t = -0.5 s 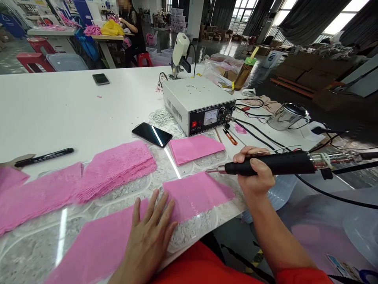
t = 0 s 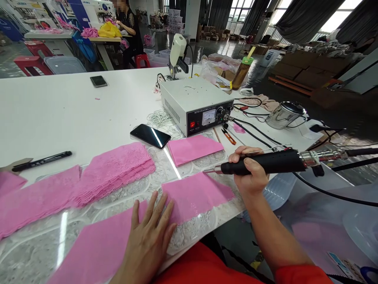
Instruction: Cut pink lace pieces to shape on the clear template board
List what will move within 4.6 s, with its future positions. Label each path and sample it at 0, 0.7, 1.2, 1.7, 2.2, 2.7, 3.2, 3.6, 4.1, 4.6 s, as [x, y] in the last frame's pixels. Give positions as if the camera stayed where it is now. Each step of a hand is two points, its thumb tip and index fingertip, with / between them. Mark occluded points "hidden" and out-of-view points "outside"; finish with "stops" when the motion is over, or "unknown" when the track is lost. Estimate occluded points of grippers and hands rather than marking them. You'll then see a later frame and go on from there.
black handheld ultrasonic tool: [272, 163] [291, 167] [287, 170] [310, 178] [308, 180] [334, 192] [329, 191] [325, 175] [288, 177] [259, 178]
pink lined lace panel: [195, 196] [195, 196] [195, 196] [195, 196] [195, 196] [195, 196] [195, 196] [199, 192] [177, 205] [148, 222]
left hand: [170, 219]/[175, 202] [171, 219]/[176, 201] [171, 219]/[176, 200] [169, 219]/[177, 199] [167, 220]/[177, 200] [169, 220]/[178, 199] [168, 220]/[178, 200] [179, 218]/[198, 206] unknown
right hand: [245, 160]/[246, 156] [261, 164]/[259, 159] [257, 165]/[256, 162] [277, 173]/[276, 167] [276, 174]/[273, 170] [301, 184]/[297, 178] [297, 183]/[294, 178] [308, 160]/[310, 159] unknown

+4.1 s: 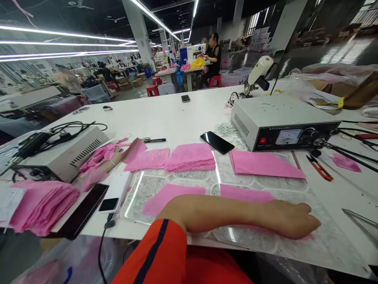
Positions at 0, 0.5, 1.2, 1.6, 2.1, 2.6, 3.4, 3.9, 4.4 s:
black handheld ultrasonic tool: outside [367, 233] stops
pink lined lace panel: [232, 201] [205, 199] [182, 203] [180, 207] [170, 193] [144, 160] hidden hidden hidden
pink lined lace panel: [171, 194] [171, 194] [185, 209] [182, 212] [176, 197] [149, 162] hidden hidden hidden
sheer pink lace piece: hidden hidden hidden hidden hidden hidden [183, 153] [184, 175] [180, 193]

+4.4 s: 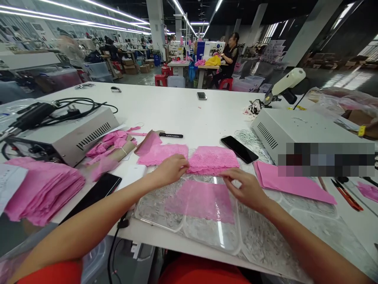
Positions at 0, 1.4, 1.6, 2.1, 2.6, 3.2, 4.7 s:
sheer pink lace piece: hidden [209, 155] [214, 154] [245, 143] [329, 218] [341, 236] [341, 236]
left hand: [185, 167]/[187, 172] [193, 163]/[191, 168] [197, 161]/[196, 164] [220, 148]/[219, 151] [252, 213]/[256, 217] [269, 173]/[267, 176] [276, 178]/[271, 180]
right hand: [226, 178]/[218, 176] [205, 149]/[204, 152] [207, 147]/[206, 150] [248, 128]/[245, 128] [332, 228]/[337, 245] [324, 198]/[315, 195] [307, 194]/[304, 193]

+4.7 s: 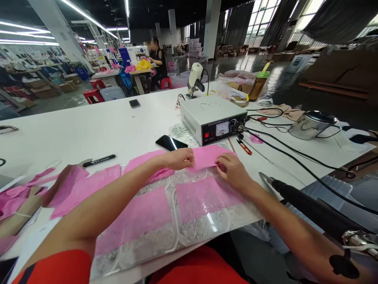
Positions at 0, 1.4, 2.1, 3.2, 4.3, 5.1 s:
plain pink mesh piece: [207, 157] [204, 197] [203, 197] [210, 192] stops
left hand: [192, 166]/[190, 169] [187, 213]/[188, 213] [186, 212]/[186, 220] [204, 213]/[211, 209] stops
right hand: [218, 166]/[215, 166] [225, 208]/[217, 205] [224, 210]/[216, 206] [246, 196]/[245, 198] [245, 195]/[246, 200] [246, 192]/[247, 197]

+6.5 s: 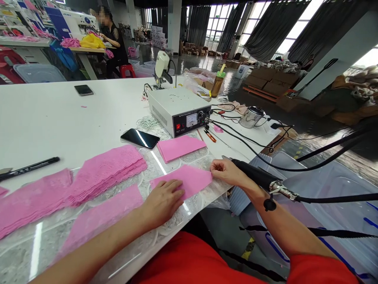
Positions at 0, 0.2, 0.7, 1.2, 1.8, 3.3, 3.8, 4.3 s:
plain pink mesh piece: [185, 181] [185, 180] [174, 181] [172, 180] [172, 180] [193, 180] stops
plain pink mesh piece: hidden hidden hidden hidden hidden [160, 189] [99, 235] [103, 234]
left hand: [181, 199]/[184, 195] [185, 195]/[186, 194] [204, 183]/[202, 187] [201, 180]/[200, 188] [202, 182]/[200, 188] [146, 175]/[148, 179] outside/[49, 283] outside/[66, 278]
right hand: [213, 174]/[214, 175] [209, 174]/[211, 176] [206, 174]/[209, 174] [207, 174]/[209, 174] [206, 174]/[207, 174] [175, 192]/[177, 189] [138, 212]/[133, 222] [139, 193]/[139, 195]

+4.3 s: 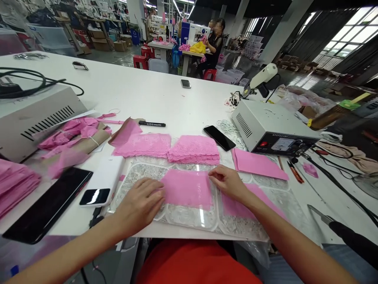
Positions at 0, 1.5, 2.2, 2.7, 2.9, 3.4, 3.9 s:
plain pink mesh piece: [251, 201] [251, 201] [243, 198] [241, 197] [242, 197] [245, 196] [246, 194]
plain pink mesh piece: [187, 188] [189, 185] [184, 177] stops
left hand: [162, 196]/[165, 197] [168, 199]/[177, 190] [227, 198]/[236, 189] [226, 200]/[241, 190] [226, 199]/[239, 190] [227, 201]/[241, 190] [226, 201]/[235, 191]
right hand: [212, 176]/[210, 178] [218, 168]/[216, 171] [293, 207]/[286, 202] [297, 212]/[292, 212] [295, 213]/[292, 216] [295, 210]/[292, 212] [266, 190]/[258, 181]

